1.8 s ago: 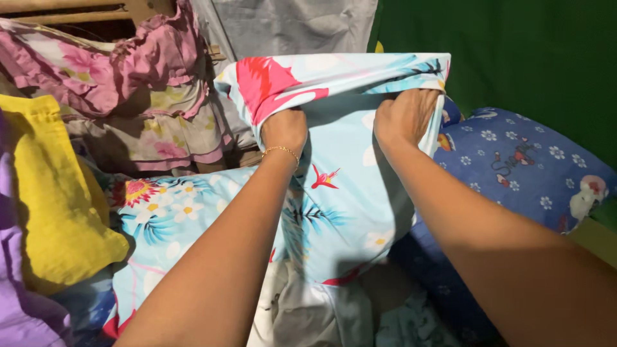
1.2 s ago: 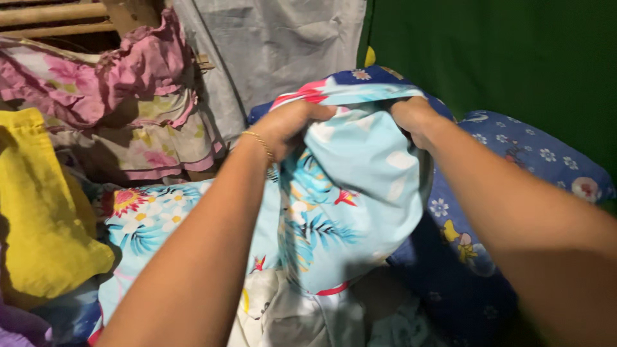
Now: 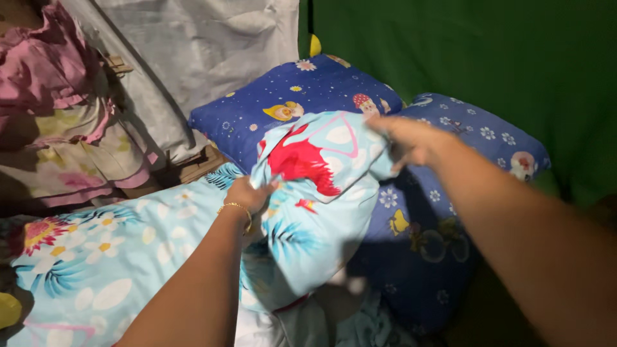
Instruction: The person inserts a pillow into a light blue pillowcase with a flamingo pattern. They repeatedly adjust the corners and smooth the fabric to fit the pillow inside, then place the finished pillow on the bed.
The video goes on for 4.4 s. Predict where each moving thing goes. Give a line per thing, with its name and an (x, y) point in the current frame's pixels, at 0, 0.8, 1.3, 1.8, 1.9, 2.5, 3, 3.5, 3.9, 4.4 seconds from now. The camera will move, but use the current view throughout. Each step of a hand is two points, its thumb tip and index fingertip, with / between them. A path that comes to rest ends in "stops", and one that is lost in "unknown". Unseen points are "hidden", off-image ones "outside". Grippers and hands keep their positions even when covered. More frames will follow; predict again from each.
pillow in light blue flamingo pillowcase: (313, 202) (352, 163) (367, 158) (375, 153) (370, 154) (379, 169) (381, 145) (374, 149) (376, 152) (396, 148)
left hand: (276, 182)/(265, 179) (403, 161)/(374, 138) (400, 181)/(393, 147) (456, 140)/(443, 129) (453, 164)/(442, 148) (330, 166)/(290, 171) (415, 152)/(385, 119) (404, 162)/(380, 126) (407, 157)/(379, 125) (403, 121)/(374, 98)
right hand: (369, 119)/(367, 126) (445, 109)/(445, 113) (445, 160)/(441, 158) (467, 81)/(462, 83) (440, 124)/(437, 127) (424, 152)/(430, 146) (459, 127)/(464, 129) (485, 82)/(486, 84) (443, 136)/(436, 133) (503, 118)/(527, 114)

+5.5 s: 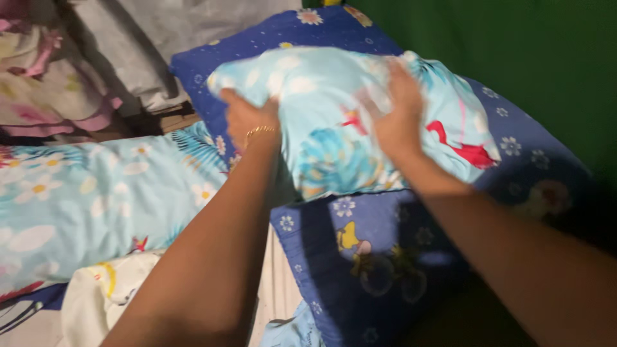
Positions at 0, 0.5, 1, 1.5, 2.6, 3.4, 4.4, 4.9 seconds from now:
pillow in light blue flamingo pillowcase: (347, 125) (377, 122) (381, 127) (364, 111) (349, 138) (335, 149) (314, 159) (304, 160)
left hand: (277, 104)/(235, 100) (376, 147)/(356, 114) (339, 153)/(305, 129) (293, 107)/(254, 108) (304, 144)/(289, 141) (405, 172)/(400, 146) (409, 111)/(383, 113) (360, 98)/(359, 107)
right hand: (362, 104)/(373, 82) (410, 137)/(423, 105) (416, 140)/(433, 114) (415, 136)/(432, 122) (464, 177)/(494, 157) (461, 154)/(465, 148) (459, 106)/(452, 106) (460, 104)/(450, 109)

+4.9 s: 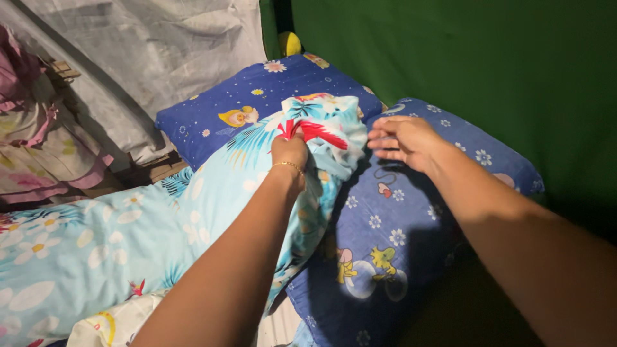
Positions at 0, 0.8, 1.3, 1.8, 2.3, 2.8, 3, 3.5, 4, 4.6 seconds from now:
pillow in light blue flamingo pillowcase: (265, 188) (255, 199) (248, 198) (288, 197) (284, 216) (278, 219) (285, 223) (280, 228) (281, 229) (297, 227)
left hand: (302, 129)/(304, 137) (297, 129)/(295, 142) (301, 129)/(307, 132) (278, 190)/(267, 169) (288, 245)/(288, 239) (273, 143)/(268, 156) (284, 167)/(279, 173) (269, 151)/(266, 170) (249, 139)/(255, 137) (260, 141)/(262, 139)
right hand: (377, 123)/(371, 127) (331, 129)/(332, 129) (332, 130)/(323, 135) (421, 199)/(424, 203) (326, 137)/(336, 129) (310, 150)/(312, 150) (298, 141)/(304, 152) (281, 140)/(279, 146) (282, 132)/(284, 142) (278, 154)/(276, 152)

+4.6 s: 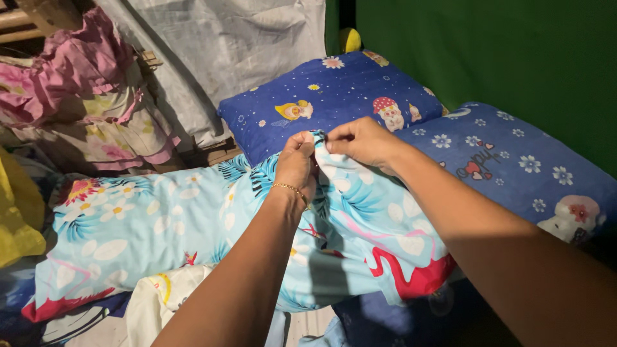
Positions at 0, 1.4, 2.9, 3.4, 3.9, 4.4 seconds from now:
pillow in light blue flamingo pillowcase: (337, 222) (355, 159) (411, 162) (403, 173) (404, 178) (398, 175)
left hand: (312, 134)/(313, 133) (290, 163)/(255, 153) (371, 110)/(347, 82) (389, 185)/(370, 146) (371, 195)/(345, 157) (317, 195)/(293, 189)
right hand: (328, 149)/(325, 147) (437, 59)/(461, 46) (395, 142)/(397, 111) (404, 184)/(425, 154) (407, 190)/(433, 160) (444, 193)/(505, 169)

